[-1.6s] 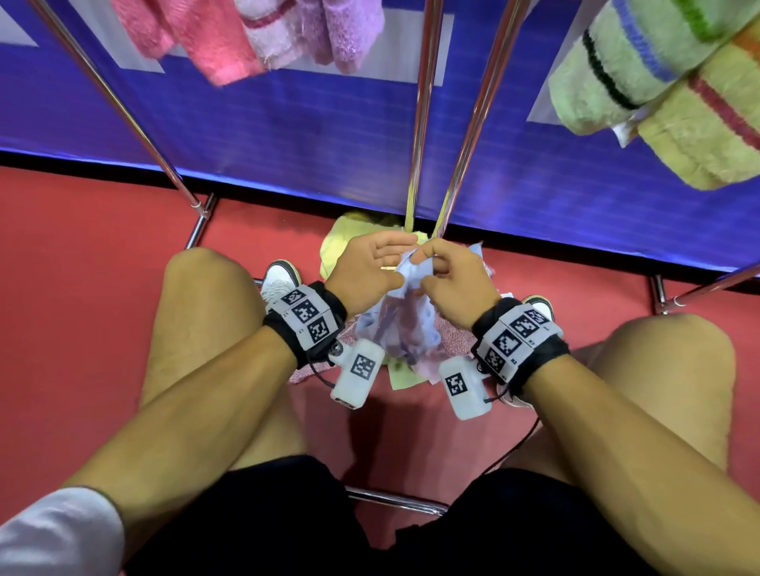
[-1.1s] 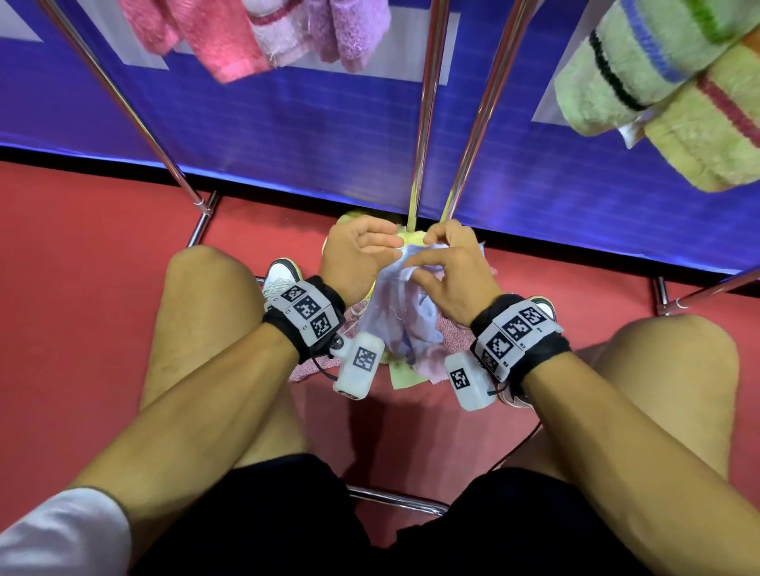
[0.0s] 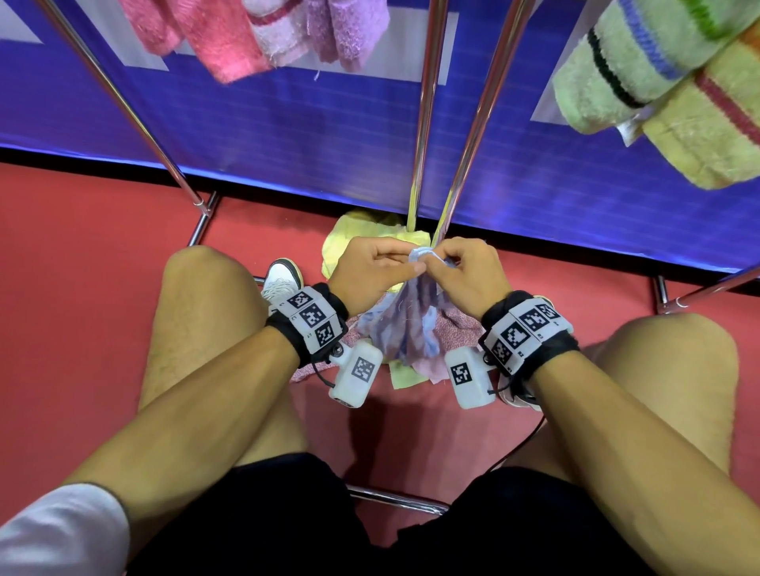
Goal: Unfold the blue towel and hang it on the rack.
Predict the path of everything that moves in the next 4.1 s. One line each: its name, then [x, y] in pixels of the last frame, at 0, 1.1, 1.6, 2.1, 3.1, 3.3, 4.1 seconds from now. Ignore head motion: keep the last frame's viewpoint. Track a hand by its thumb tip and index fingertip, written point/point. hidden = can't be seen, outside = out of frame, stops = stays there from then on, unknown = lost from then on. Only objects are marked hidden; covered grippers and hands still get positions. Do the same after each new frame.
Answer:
light blue towel: [407, 309] [406, 309] [399, 299] [385, 299] [392, 280] [402, 279] [406, 289]
left hand: [418, 269]/[422, 251] [412, 262]/[422, 249] [395, 244]/[406, 243] [363, 235]/[378, 226] [340, 224]/[349, 217] [347, 227]/[358, 221] [375, 245]/[391, 239]
right hand: [426, 257]/[435, 276] [418, 251]/[424, 267] [416, 271]/[435, 278] [436, 283]/[440, 284] [435, 249]/[449, 264] [456, 233]/[460, 254] [452, 248]/[453, 236]

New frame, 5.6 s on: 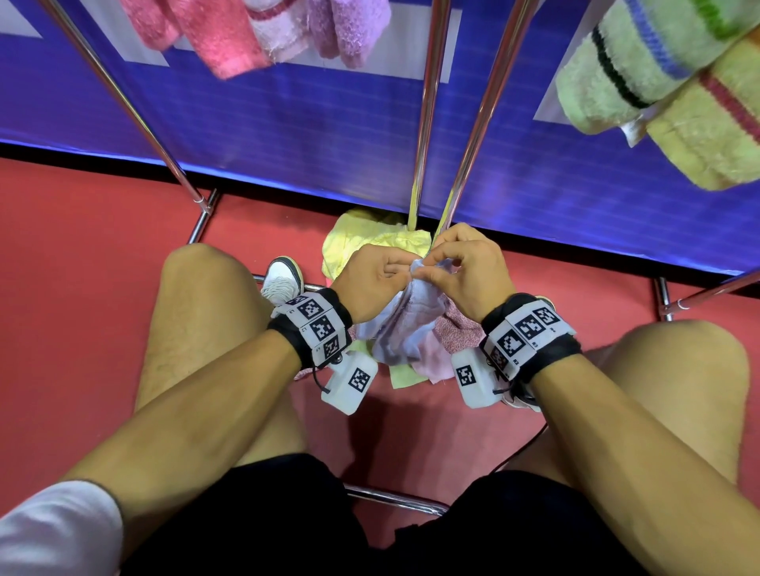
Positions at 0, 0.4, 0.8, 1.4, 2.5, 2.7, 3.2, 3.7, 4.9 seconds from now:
light blue towel: [407, 316] [409, 316] [407, 308] [403, 294] [421, 204] [436, 147] outside hidden hidden
left hand: [409, 274]/[424, 268] [412, 280]/[431, 269] [416, 270]/[416, 258] [394, 249]/[398, 230] [388, 70]/[394, 38] outside unknown
right hand: [415, 272]/[425, 270] [414, 276]/[429, 272] [433, 266]/[435, 265] [430, 263]/[451, 250] [463, 58]/[490, 54] outside unknown

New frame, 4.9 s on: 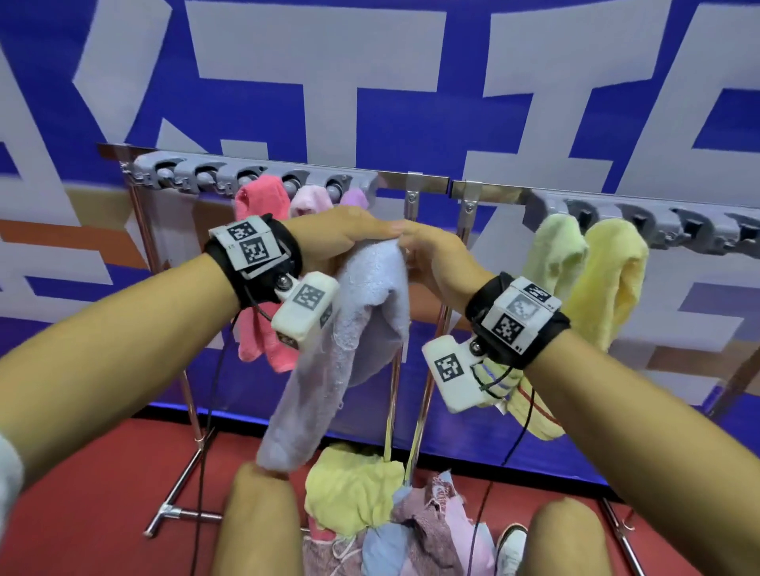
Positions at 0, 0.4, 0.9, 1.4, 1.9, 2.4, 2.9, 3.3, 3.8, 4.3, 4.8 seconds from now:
light blue towel: [354, 327] [407, 287] [391, 330] [446, 333] [630, 343] [750, 355] [688, 309] [663, 287] [666, 316] [661, 315] [657, 317]
left hand: [404, 232]/[407, 257] [381, 268]/[372, 293] [415, 241]/[414, 262] [466, 253]/[457, 269] [647, 244]/[649, 247] [733, 264]/[736, 272] [653, 224]/[659, 231] [658, 219]/[644, 231] [671, 226]/[676, 229] [674, 245]/[686, 232] [633, 271]/[680, 234]
right hand: [400, 248]/[371, 242] [433, 236]/[421, 248] [415, 244]/[424, 256] [467, 261]/[464, 254] [676, 229]/[663, 236] outside [714, 225]/[730, 218] [681, 228]/[690, 221] [673, 261]/[663, 254] [703, 252]/[690, 263] [649, 310]/[661, 294]

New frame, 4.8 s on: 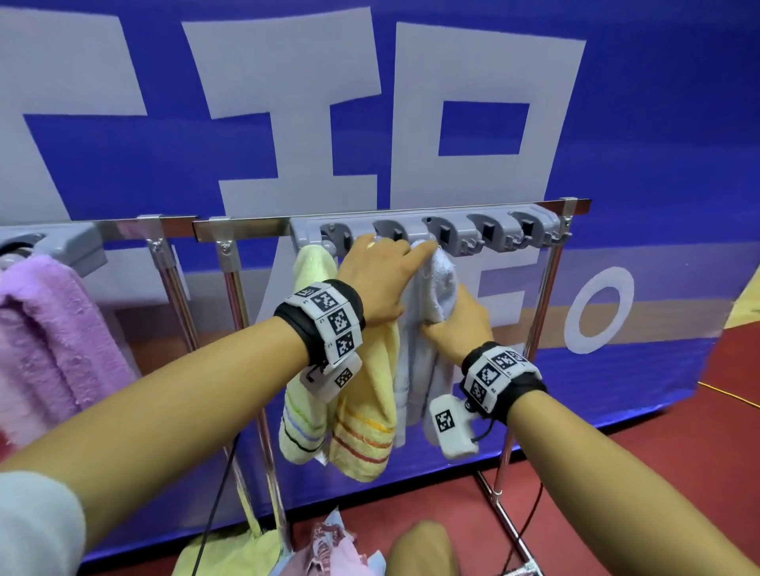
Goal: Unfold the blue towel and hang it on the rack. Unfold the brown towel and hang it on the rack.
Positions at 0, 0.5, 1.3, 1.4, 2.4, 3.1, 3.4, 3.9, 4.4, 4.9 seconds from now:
light blue towel: [425, 333] [426, 332] [405, 448] stops
pinkish-brown towel: [316, 550] [316, 550] [316, 550] [316, 550] [316, 550] [316, 550] outside outside outside outside
left hand: [395, 291]/[426, 245] [387, 306]/[425, 253] [256, 360]/[268, 295] [213, 396]/[228, 326] [181, 572]/[186, 517] outside/[214, 574] outside outside/[225, 572] [214, 563]/outside outside
right hand: [425, 322]/[433, 302] [419, 351]/[432, 350] [259, 355]/[283, 296] [232, 388]/[256, 319] [240, 566]/[250, 529] outside outside outside [247, 535]/[249, 529] outside

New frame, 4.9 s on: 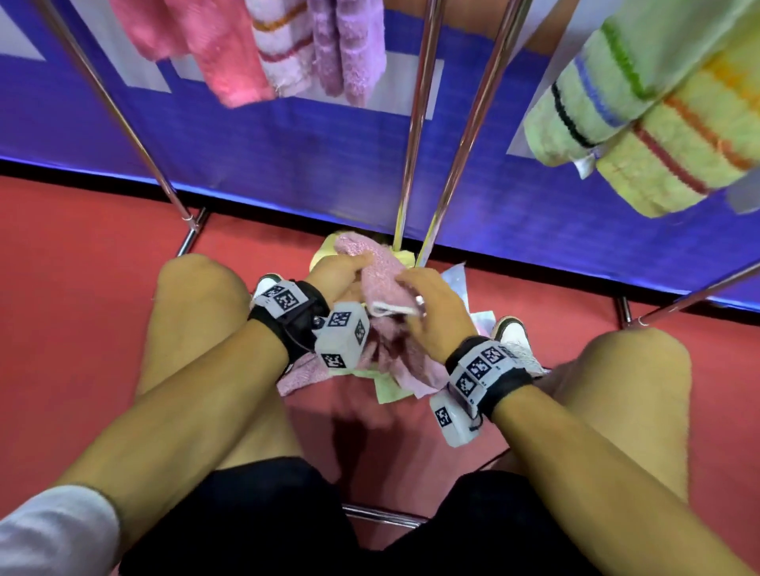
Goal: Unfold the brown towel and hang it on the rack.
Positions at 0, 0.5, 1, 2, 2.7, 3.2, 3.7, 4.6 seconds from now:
pinkish-brown towel: [386, 309] [416, 333] [396, 297] [386, 313] [416, 300] [386, 327] [394, 329] [394, 305]
left hand: [372, 259]/[375, 262] [419, 322]/[407, 305] [385, 267]/[393, 267] [372, 245]/[390, 259] [398, 277]/[391, 293] [394, 271]/[404, 278] [391, 313]/[397, 284] [342, 237]/[349, 244]
right hand: [405, 310]/[396, 280] [438, 258]/[427, 275] [412, 302]/[413, 297] [387, 323]/[408, 328] [467, 265]/[467, 287] [401, 319]/[403, 274] [425, 303]/[446, 306] [485, 312]/[478, 306]

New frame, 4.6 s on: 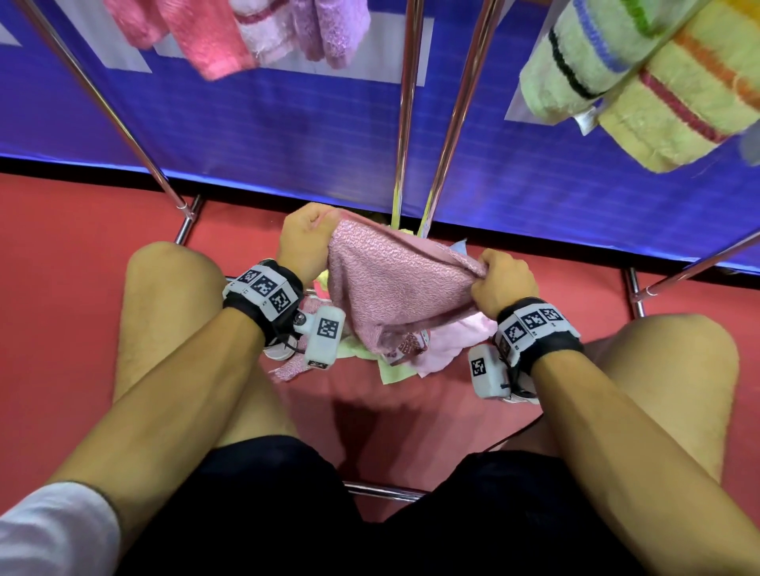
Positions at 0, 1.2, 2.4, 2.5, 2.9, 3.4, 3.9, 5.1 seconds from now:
pinkish-brown towel: [394, 285] [381, 284] [408, 276] [409, 276] [400, 303] [398, 305] [399, 317] [388, 300]
left hand: [333, 212]/[341, 220] [292, 227]/[297, 217] [338, 235]/[332, 245] [354, 237]/[350, 249] [405, 264]/[401, 260] [406, 272]/[403, 264] [409, 271]/[416, 270] [377, 239]/[381, 237]
right hand: [486, 285]/[478, 279] [480, 255]/[471, 236] [506, 232]/[515, 263] [494, 238]/[490, 242] [433, 278]/[421, 270] [415, 277]/[421, 279] [419, 268]/[423, 277] [426, 282]/[436, 282]

